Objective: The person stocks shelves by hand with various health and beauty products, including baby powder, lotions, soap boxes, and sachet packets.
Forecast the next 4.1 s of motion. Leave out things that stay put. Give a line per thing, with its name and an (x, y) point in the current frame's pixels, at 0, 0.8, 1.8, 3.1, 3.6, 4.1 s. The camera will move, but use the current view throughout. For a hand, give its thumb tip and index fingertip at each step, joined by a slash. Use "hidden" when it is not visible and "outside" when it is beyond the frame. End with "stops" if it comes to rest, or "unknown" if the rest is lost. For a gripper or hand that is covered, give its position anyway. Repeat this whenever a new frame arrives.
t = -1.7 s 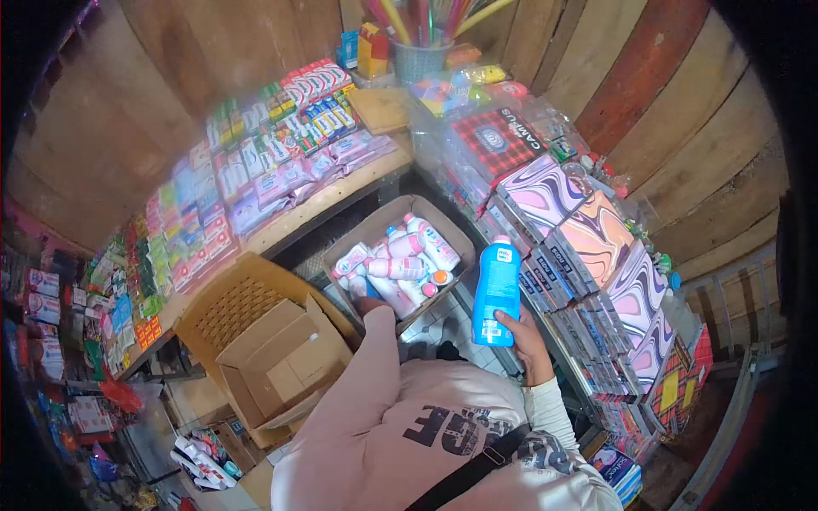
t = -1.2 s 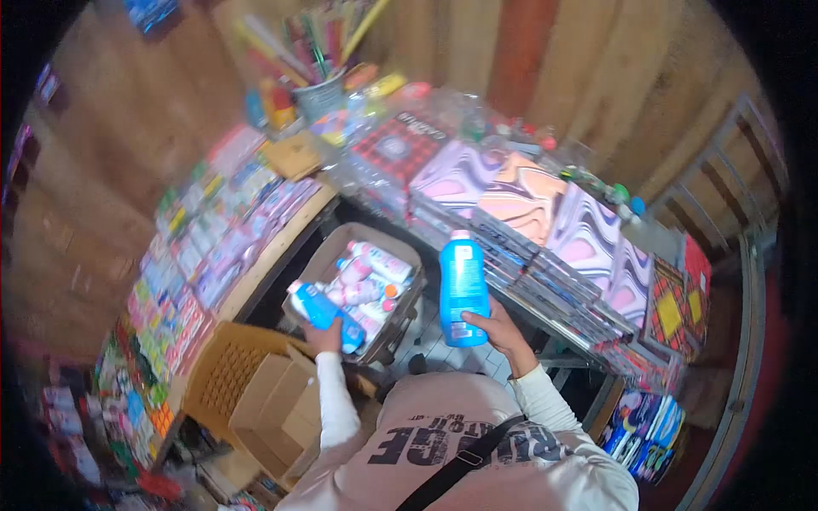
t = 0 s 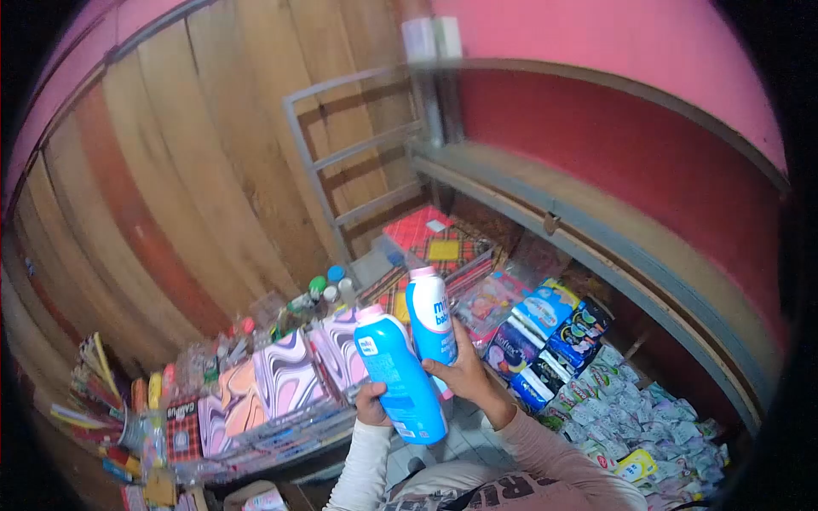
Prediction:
blue Mitu baby powder bottle: (432, 326) (454, 161) (475, 25) stops
blue Mitu baby powder bottle: (399, 377) (284, 276) (300, 244) (313, 176) (341, 72) (398, 31)
left hand: (375, 388)/(398, 360) (310, 311)/(337, 275) (312, 278)/(313, 269) (309, 218)/(307, 208) (334, 66)/(342, 72) (412, 32)/(402, 38)
right hand: (421, 364)/(442, 313) (435, 206)/(456, 165) (471, 40)/(485, 33) (453, 27)/(466, 19) (371, 121)/(387, 78) (396, 84)/(417, 50)

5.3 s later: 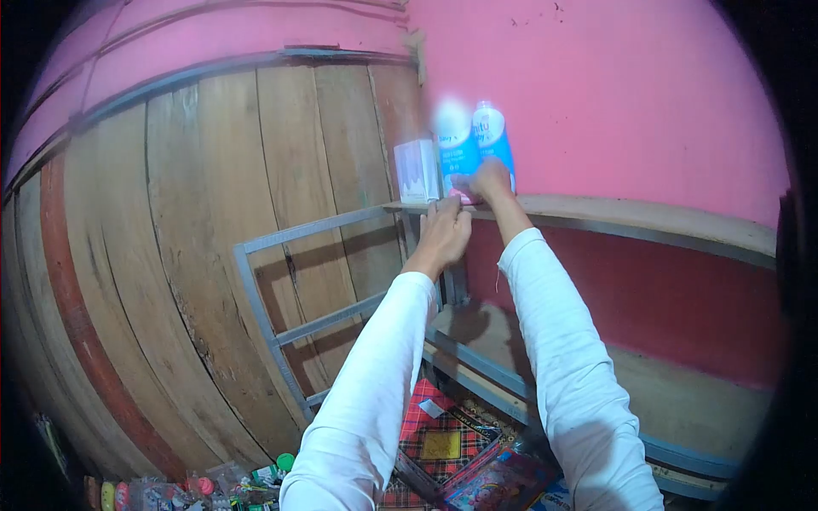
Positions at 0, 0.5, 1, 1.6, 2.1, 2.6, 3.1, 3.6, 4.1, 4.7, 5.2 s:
left hand: (463, 214)/(456, 198) (469, 210)/(462, 199) (468, 212)/(460, 201) (399, 367)/(412, 347) outside unknown
right hand: (453, 181)/(480, 175) (451, 179)/(477, 177) (452, 188)/(476, 178) (458, 194)/(490, 167) outside unknown

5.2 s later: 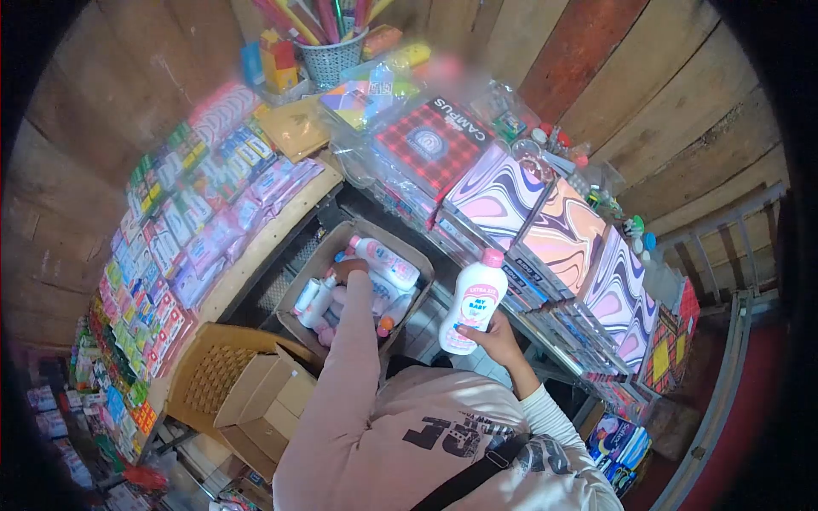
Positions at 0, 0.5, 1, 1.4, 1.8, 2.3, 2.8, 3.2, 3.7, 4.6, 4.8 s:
white and pink My Baby powder bottle: (473, 304) (481, 320) (559, 361) (634, 433) (659, 471) hidden hidden hidden hidden hidden hidden
white and blue My Baby powder bottle: (369, 281) (360, 275) (481, 343) (630, 455) (662, 484) hidden hidden hidden hidden hidden hidden
left hand: (365, 258)/(354, 259) (371, 268)/(353, 266) (462, 331)/(476, 308) (615, 444)/(618, 429) (650, 473)/(654, 459) unknown
right hand: (461, 332)/(464, 312) (465, 347)/(470, 326) (534, 376)/(543, 352) (605, 436)/(620, 421) (625, 475)/(637, 465) unknown

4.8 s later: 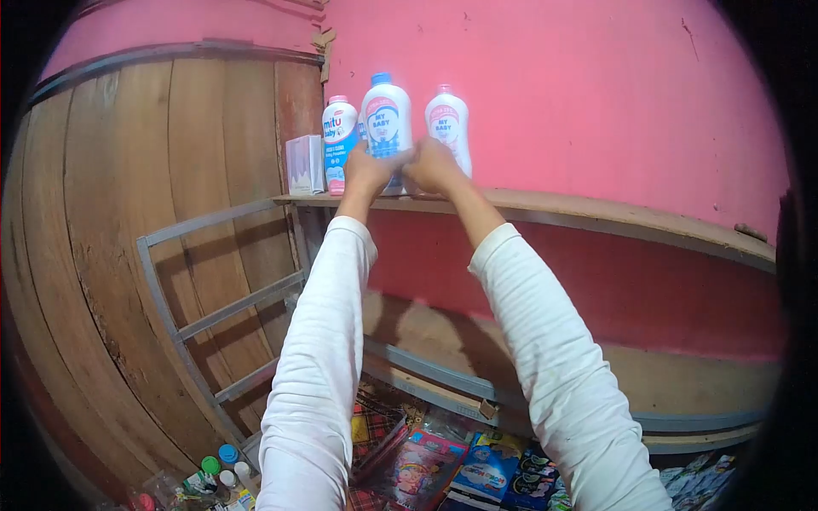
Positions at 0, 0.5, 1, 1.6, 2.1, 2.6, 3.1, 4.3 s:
left hand: (409, 153)/(381, 149) (414, 167)/(382, 163) (414, 169)/(387, 167) (413, 175)/(386, 177) (418, 171)/(369, 163) (429, 172)/(371, 149) (425, 168)/(369, 150) (447, 186)/(441, 182)
right hand: (404, 168)/(415, 155) (429, 174)/(435, 160) (462, 183)/(467, 179) (468, 174)/(472, 171) (464, 193)/(465, 185) (456, 198)/(461, 187) (457, 193)/(463, 184) (470, 184)/(473, 192)

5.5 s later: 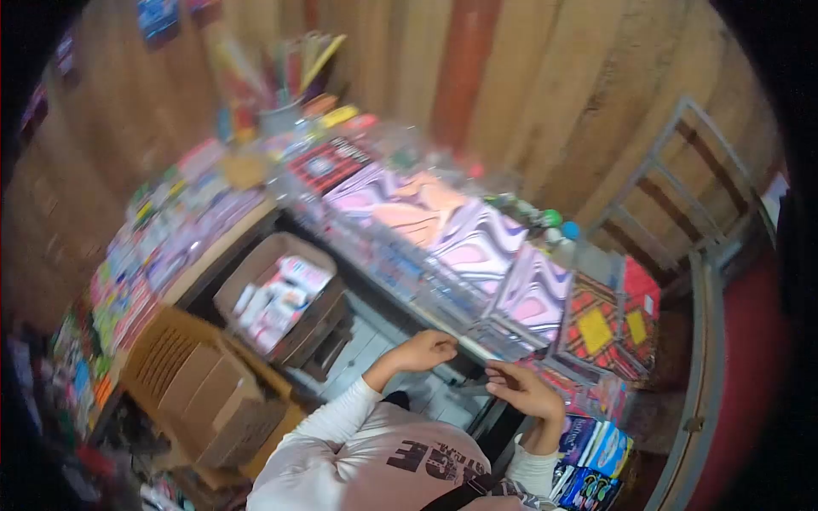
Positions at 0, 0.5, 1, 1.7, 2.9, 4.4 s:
white and pink My Baby powder bottle: (304, 273) (304, 273) (303, 273) (293, 260) (773, 335) hidden
left hand: (455, 354)/(455, 342) (311, 344)/(314, 343) (311, 288)/(310, 294) (305, 270)/(292, 268) (709, 372)/(745, 303) unknown
right hand: (490, 388)/(490, 364) (385, 390)/(390, 370) (351, 334)/(353, 321) (341, 285)/(345, 277) (735, 351)/(747, 348) unknown

